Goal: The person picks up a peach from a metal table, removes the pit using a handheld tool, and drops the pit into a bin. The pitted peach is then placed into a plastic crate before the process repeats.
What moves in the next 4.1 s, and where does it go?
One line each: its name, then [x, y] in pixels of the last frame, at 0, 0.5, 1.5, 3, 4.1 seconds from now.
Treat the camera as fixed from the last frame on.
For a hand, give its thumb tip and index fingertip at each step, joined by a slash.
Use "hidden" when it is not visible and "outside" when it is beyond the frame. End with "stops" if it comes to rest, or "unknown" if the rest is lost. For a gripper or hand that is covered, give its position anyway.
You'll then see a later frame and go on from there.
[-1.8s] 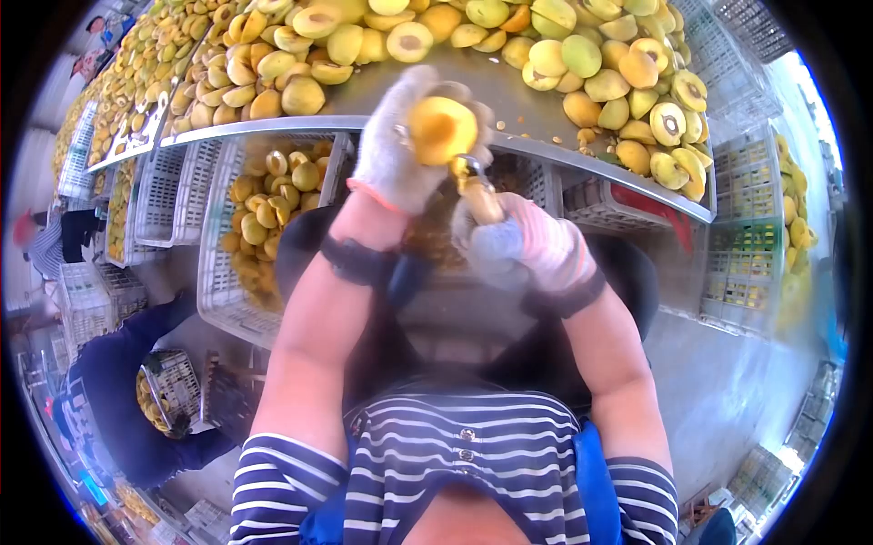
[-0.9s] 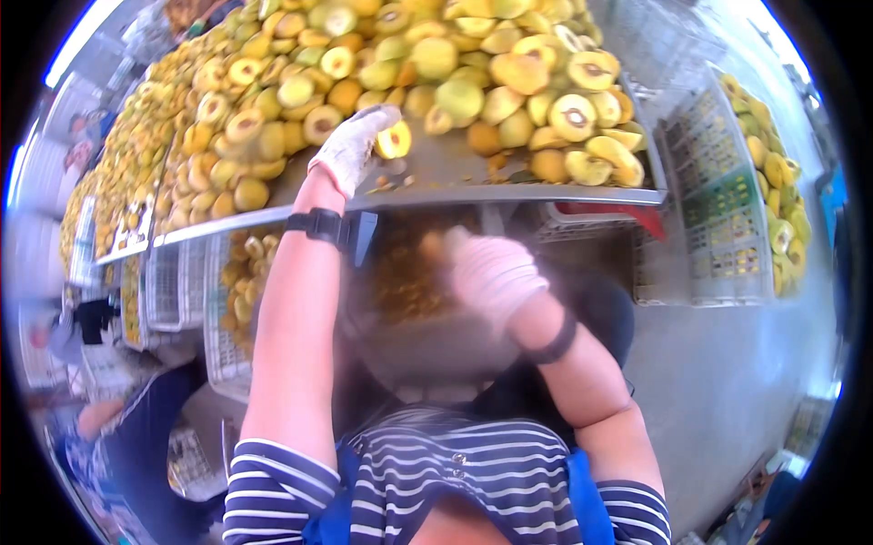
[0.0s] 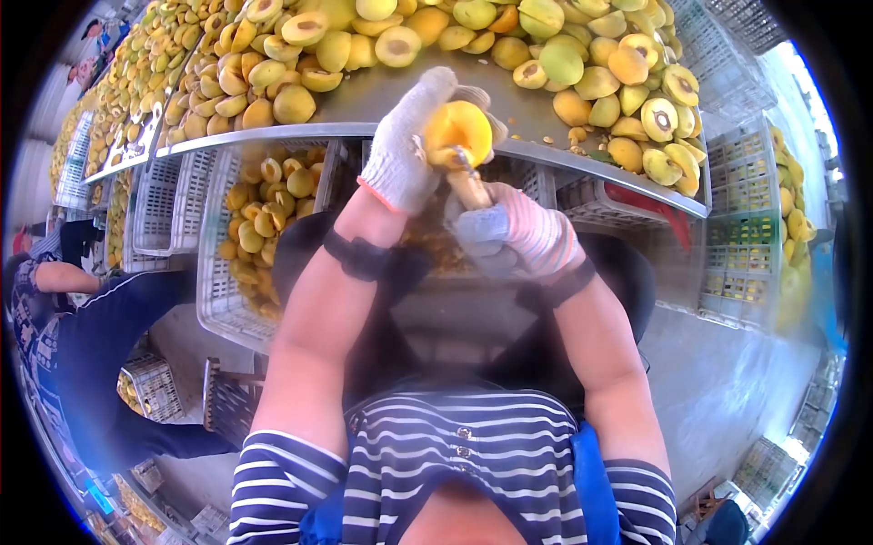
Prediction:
wooden-handled pitting tool: [467, 184] [494, 215] [471, 146] [452, 192] [455, 167]
yellow peach half: [398, 45] [399, 45] [433, 127] [468, 161] hidden
left hand: [434, 70]/[478, 99] [410, 52]/[380, 26] [393, 75]/[430, 83] [467, 106]/[481, 119] [310, 75]/[333, 51]
right hand: [462, 224]/[456, 224] [510, 231]/[521, 218] [456, 181]/[459, 147] [439, 229]/[433, 224] [430, 203]/[444, 176]

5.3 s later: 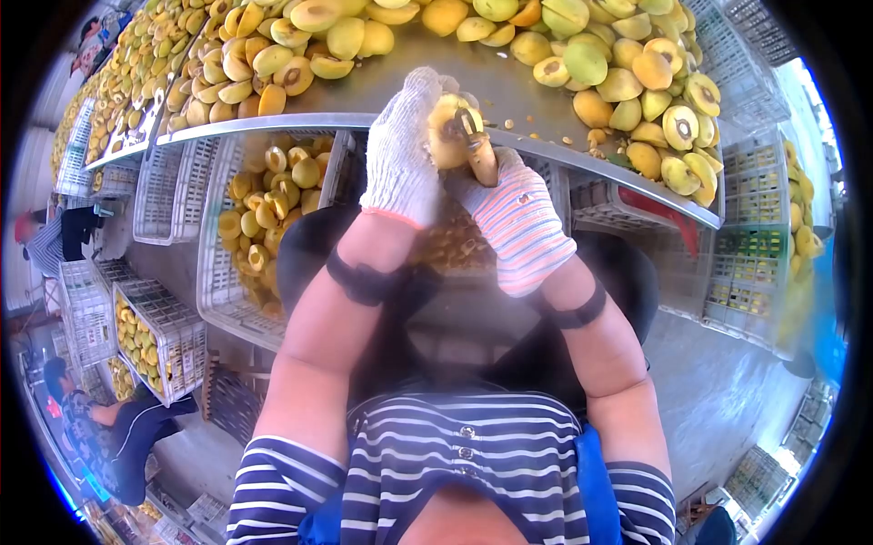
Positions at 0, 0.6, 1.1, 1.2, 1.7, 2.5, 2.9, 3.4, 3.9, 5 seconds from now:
wooden-handled pitting tool: [480, 155] [480, 163] [482, 178] [478, 178] [496, 190] [501, 214] [481, 221] [470, 248] [451, 246] [446, 255]
yellow peach half: [453, 131] [455, 141] [472, 148] [471, 150] [478, 136] [463, 145] [210, 212] hidden hidden hidden
left hand: [416, 75]/[449, 84] [448, 95]/[457, 92] [478, 96]/[484, 107] [465, 92]/[478, 104] [494, 122]/[493, 115] [437, 81]/[479, 104] [176, 206]/[194, 179] [291, 181]/[270, 170] [289, 276]/[278, 252] [261, 260]/[241, 241]
right hand: [456, 187]/[451, 166] [467, 192]/[488, 181] [450, 213]/[456, 190] [468, 213]/[472, 193] [464, 209]/[471, 195] [490, 259]/[484, 247] [470, 253]/[481, 249] [466, 275]/[457, 269] [441, 273]/[445, 256] [435, 275]/[443, 276]

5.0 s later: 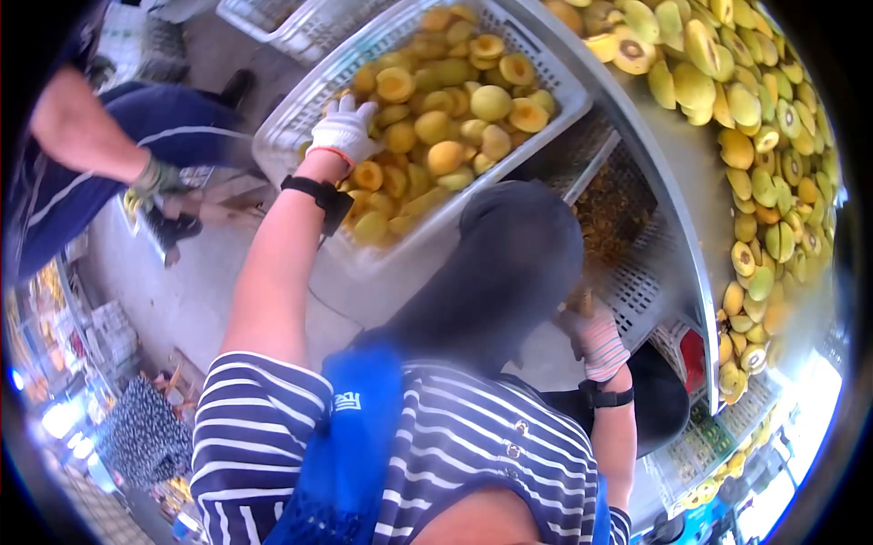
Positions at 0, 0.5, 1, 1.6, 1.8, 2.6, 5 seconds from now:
wooden-handled pitting tool: [582, 301] [579, 304] [580, 309] [587, 306] [586, 303] [675, 356] [772, 333]
white plastic crate of pitted peaches: [420, 129] [420, 129] [416, 123] [433, 106] [428, 107] [540, 187] [540, 187]
left hand: [382, 141]/[369, 100] [424, 198]/[438, 166] [292, 187]/[296, 181] [294, 131]/[317, 130] [306, 167]/[304, 174] outside [728, 294]/[739, 273]
right hand: [563, 309]/[565, 313] [566, 320]/[563, 305] [558, 318]/[568, 320] [574, 316]/[579, 309] [570, 310]/[575, 303] [656, 365]/[662, 351] [747, 347]/[761, 335]

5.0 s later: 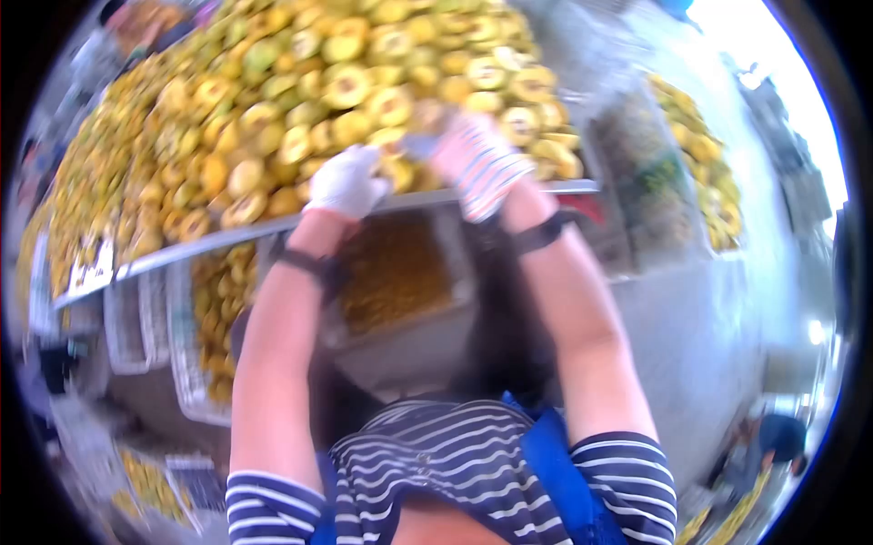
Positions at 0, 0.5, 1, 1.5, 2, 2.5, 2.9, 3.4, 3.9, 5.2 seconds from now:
wooden-handled pitting tool: [427, 120] [323, 245] [375, 199] [361, 197] [360, 226] [359, 235] [398, 260] [379, 251] [403, 225] [370, 190]
yellow peach half: [389, 166] [284, 280] [345, 207] [332, 185] [340, 199] [357, 211] [268, 251] hidden hidden hidden
left hand: [387, 175]/[380, 154] [302, 270]/[292, 235] [314, 179]/[335, 170] [312, 164]/[327, 152] [316, 165]/[330, 165] [338, 157]/[367, 174] [232, 213]/[260, 219] [331, 192]/[300, 175] [342, 184]/[313, 171] [300, 183]/[323, 160]
right hand: [432, 160]/[426, 138] [304, 301]/[296, 271] [365, 242]/[364, 218] [354, 226]/[369, 199] [364, 258]/[363, 237] [352, 264]/[354, 264] [403, 283]/[402, 262] [397, 267]/[400, 254] [407, 254]/[416, 234] [347, 209]/[352, 196]

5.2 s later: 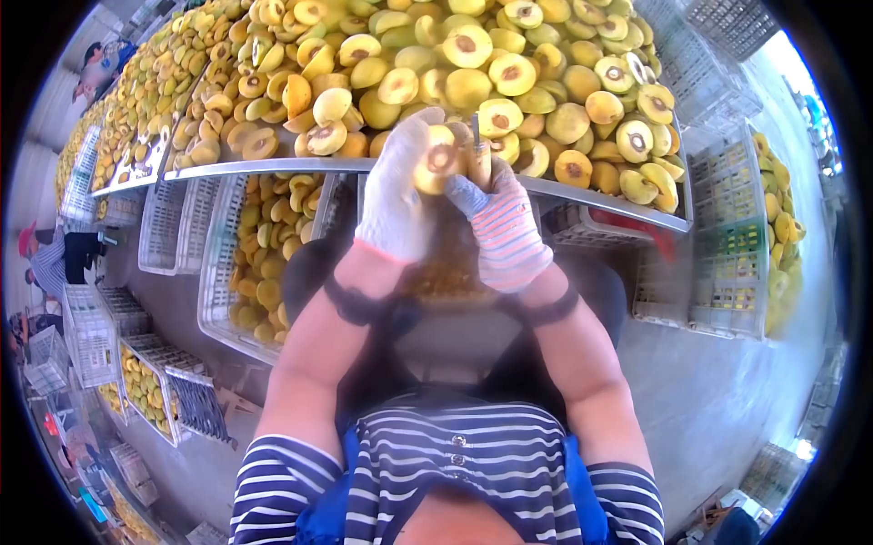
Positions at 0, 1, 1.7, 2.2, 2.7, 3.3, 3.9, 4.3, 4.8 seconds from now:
wooden-handled pitting tool: [479, 158] [451, 201] [456, 211] [445, 228] [468, 225] [510, 188] [459, 191] [446, 192] [436, 214]
yellow peach half: [436, 159] [427, 185] [441, 181] [444, 202] [401, 182] hidden hidden hidden hidden
yellow peach half: hidden hidden hidden hidden hidden hidden [407, 170] [414, 173] [423, 183]
left hand: [406, 127]/[435, 109] [426, 136]/[441, 150] [429, 144]/[450, 148] [465, 163]/[473, 175] [360, 126]/[410, 142] [489, 154]/[449, 128] [379, 127]/[413, 128] [384, 122]/[415, 134] [404, 133]/[439, 146]
right hand: [450, 172]/[456, 158] [465, 219]/[475, 209] [437, 234]/[435, 229] [423, 260]/[422, 262] [456, 266]/[458, 253] [488, 209]/[508, 203] [435, 223]/[454, 207] [447, 223]/[448, 206] [418, 246]/[413, 239]

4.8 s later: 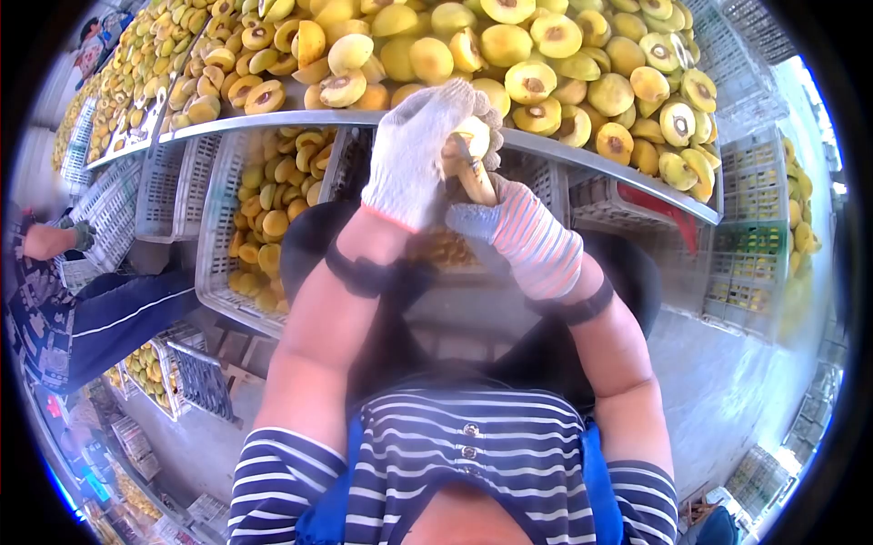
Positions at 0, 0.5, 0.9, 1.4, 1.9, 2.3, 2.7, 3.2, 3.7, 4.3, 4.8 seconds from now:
wooden-handled pitting tool: [473, 178] [481, 191] [498, 195] [474, 167] [502, 153] [546, 126] [570, 128] [494, 146] [479, 176] [477, 199] [507, 233]
yellow peach half: [465, 142] [476, 155] [482, 144] [432, 181] hidden hidden hidden hidden hidden hidden hidden
yellow peach half: [341, 90] [341, 90] [341, 90] [341, 90] [412, 112] [496, 147] [534, 135] [459, 119] [472, 144] [488, 170] [297, 192]
left hand: [448, 81]/[485, 101] [483, 91]/[505, 120] [445, 68]/[503, 109] [401, 116]/[433, 134] [370, 86]/[325, 70] [480, 169]/[495, 98] [505, 147]/[519, 117] [461, 98]/[465, 76] [478, 90]/[495, 101] [515, 138]/[520, 139] [300, 130]/[301, 129]
right hand: [451, 214]/[445, 205] [463, 224]/[473, 234] [494, 240]/[489, 239] [466, 192]/[489, 168] [483, 174]/[505, 159] [521, 146]/[507, 133] [535, 139]/[532, 126] [468, 168]/[496, 136] [458, 206]/[457, 190] [463, 242]/[461, 240] [502, 273]/[502, 255]

